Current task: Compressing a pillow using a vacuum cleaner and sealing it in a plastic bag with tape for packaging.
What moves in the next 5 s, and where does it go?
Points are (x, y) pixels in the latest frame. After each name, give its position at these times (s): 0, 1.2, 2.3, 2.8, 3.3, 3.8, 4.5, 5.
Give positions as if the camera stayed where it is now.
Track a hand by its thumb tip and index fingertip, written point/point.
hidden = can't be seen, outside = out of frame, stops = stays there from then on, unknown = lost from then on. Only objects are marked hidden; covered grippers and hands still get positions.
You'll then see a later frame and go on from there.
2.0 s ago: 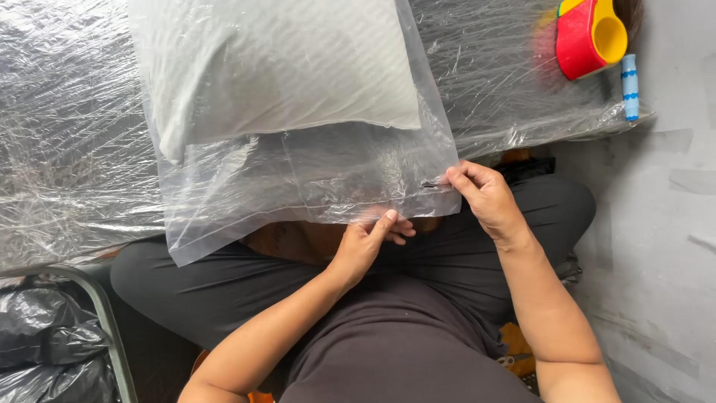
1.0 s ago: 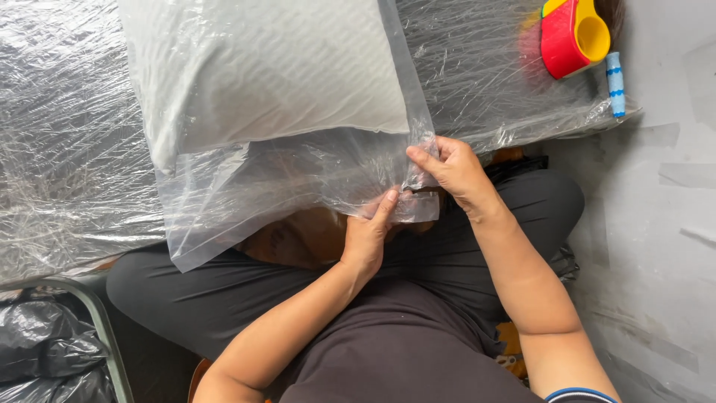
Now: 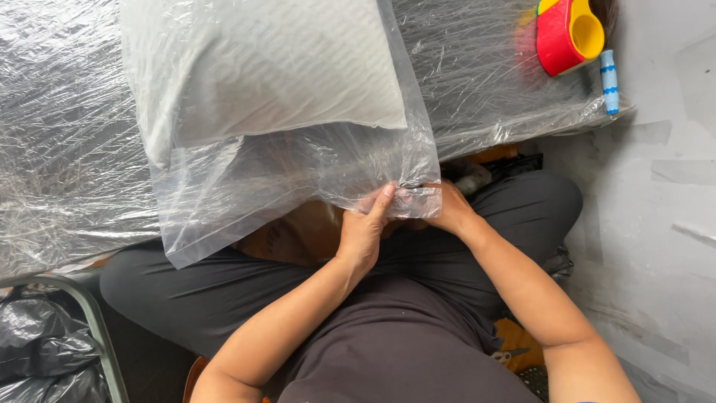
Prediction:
grey vacuum hose with nozzle: (470, 182) (435, 213) (431, 197) (430, 193) (432, 192) stops
left hand: (394, 188)/(393, 182) (400, 191)/(398, 185) (401, 195)/(399, 191) (422, 191)/(408, 185) (423, 187)/(409, 175) (422, 187)/(408, 174) (409, 183)/(407, 181) (413, 185)/(411, 184)
right hand: (400, 207)/(409, 198) (427, 222)/(444, 165) (415, 202)/(427, 173) (417, 198)/(429, 172) (418, 195)/(428, 165) (421, 191)/(422, 167) (422, 188)/(434, 166) (423, 185)/(433, 164)

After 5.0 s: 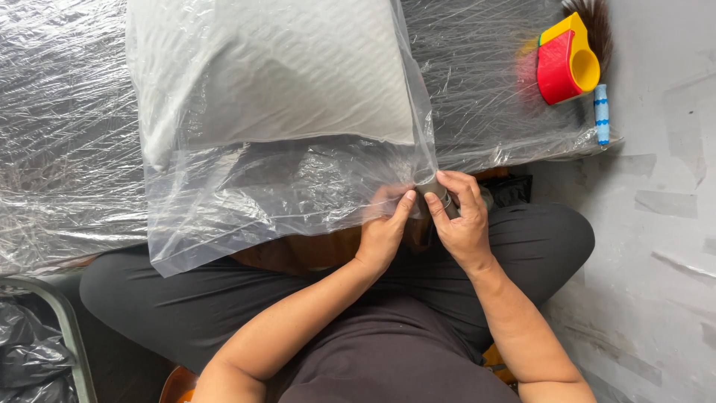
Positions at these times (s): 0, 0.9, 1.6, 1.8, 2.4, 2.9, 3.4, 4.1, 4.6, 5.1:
left hand: (416, 193)/(413, 192) (424, 186)/(414, 190) (432, 185)/(417, 185) (428, 186)/(417, 186) (420, 185)/(420, 191) (424, 184)/(422, 190) (426, 185)/(421, 184) (428, 194)/(424, 199) (430, 174)/(424, 184) (434, 182)/(436, 178)
right hand: (426, 194)/(437, 174) (422, 193)/(437, 178) (423, 193)/(441, 172) (423, 192)/(441, 175) (426, 188)/(446, 173) (428, 183)/(448, 171) (428, 183)/(442, 166) (430, 192)/(446, 165) (426, 189)/(445, 183) (438, 175)/(450, 173)

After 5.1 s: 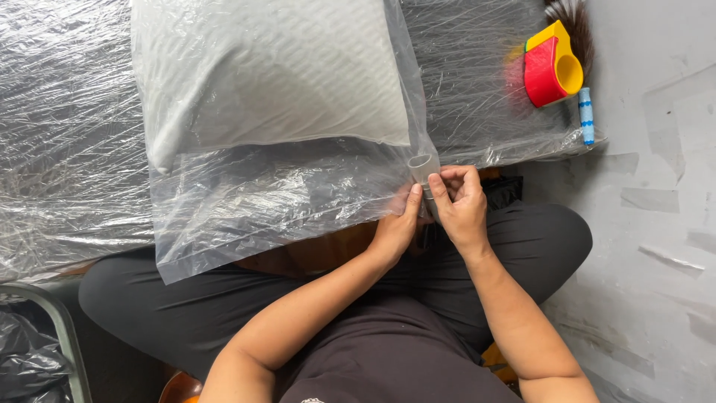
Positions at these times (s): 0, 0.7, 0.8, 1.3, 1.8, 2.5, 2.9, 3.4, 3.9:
white pillow in clear plastic bag: (280, 106) (280, 105) (278, 104) (278, 96) (277, 91) (274, 88) (268, 85) stops
grey vacuum hose with nozzle: (428, 188) (422, 187) (419, 186) (416, 184) (416, 183) (410, 183) (408, 188) (402, 186) (401, 186)
left hand: (425, 182)/(428, 180) (421, 185)/(410, 181) (435, 194)/(413, 186) (424, 194)/(419, 188) (417, 193)/(406, 181) (421, 177)/(413, 170) (391, 177)/(426, 199) (390, 184)/(411, 180) (386, 184)/(413, 193)
right hand: (430, 177)/(442, 175) (419, 182)/(425, 157) (416, 182)/(423, 155) (410, 188)/(413, 168) (418, 184)/(420, 192) (416, 184)/(419, 171) (404, 151)/(393, 164) (380, 172)/(370, 161) (375, 162)/(371, 158)

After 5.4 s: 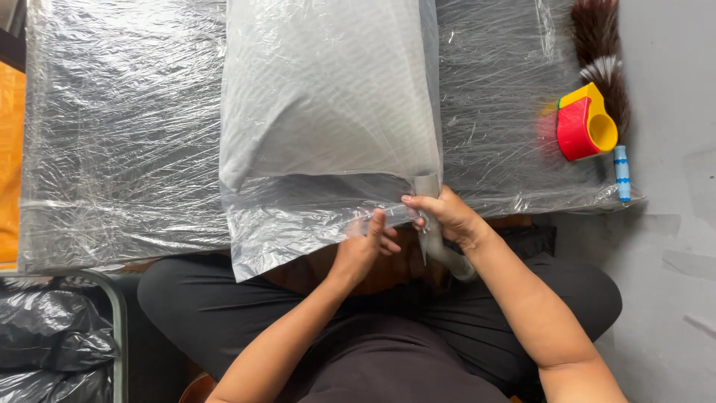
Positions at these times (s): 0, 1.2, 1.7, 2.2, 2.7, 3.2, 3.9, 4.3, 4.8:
white pillow in clear plastic bag: (330, 118) (340, 95) (320, 142) (381, 151) (341, 132) (293, 133) (324, 99) (328, 89) (330, 95)
grey vacuum hose with nozzle: (431, 218) (427, 227) (423, 213) (444, 205) (437, 204) (403, 229) (419, 220) (419, 213) (419, 213)
left hand: (380, 205)/(395, 236) (165, 360)/(173, 350) outside outside outside outside (299, 128)/(223, 88) (306, 141)/(233, 101) (304, 139)/(236, 102)
right hand: (402, 200)/(412, 199) (406, 184)/(410, 189) (403, 158)/(395, 165) (419, 149)/(412, 158) (421, 150)/(419, 157) (380, 181)/(389, 187) (394, 194)/(398, 205) (387, 187)/(395, 192) (388, 187)/(394, 191)

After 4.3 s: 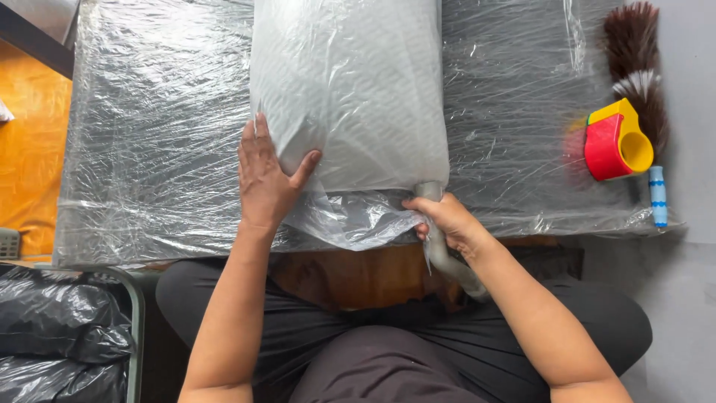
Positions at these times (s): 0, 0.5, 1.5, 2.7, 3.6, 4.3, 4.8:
left hand: (324, 156)/(260, 117) (323, 154)/(262, 117) (323, 154)/(266, 121) (315, 161)/(267, 129) stops
right hand: (404, 202)/(411, 208) (405, 202)/(411, 206) (405, 210)/(415, 217) stops

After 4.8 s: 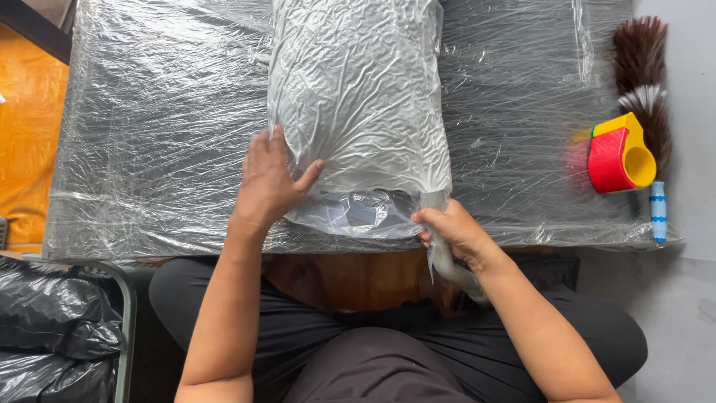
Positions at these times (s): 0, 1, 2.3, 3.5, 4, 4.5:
left hand: (327, 165)/(276, 127) (376, 59)/(349, 21) (406, 20)/outside (400, 37)/outside stops

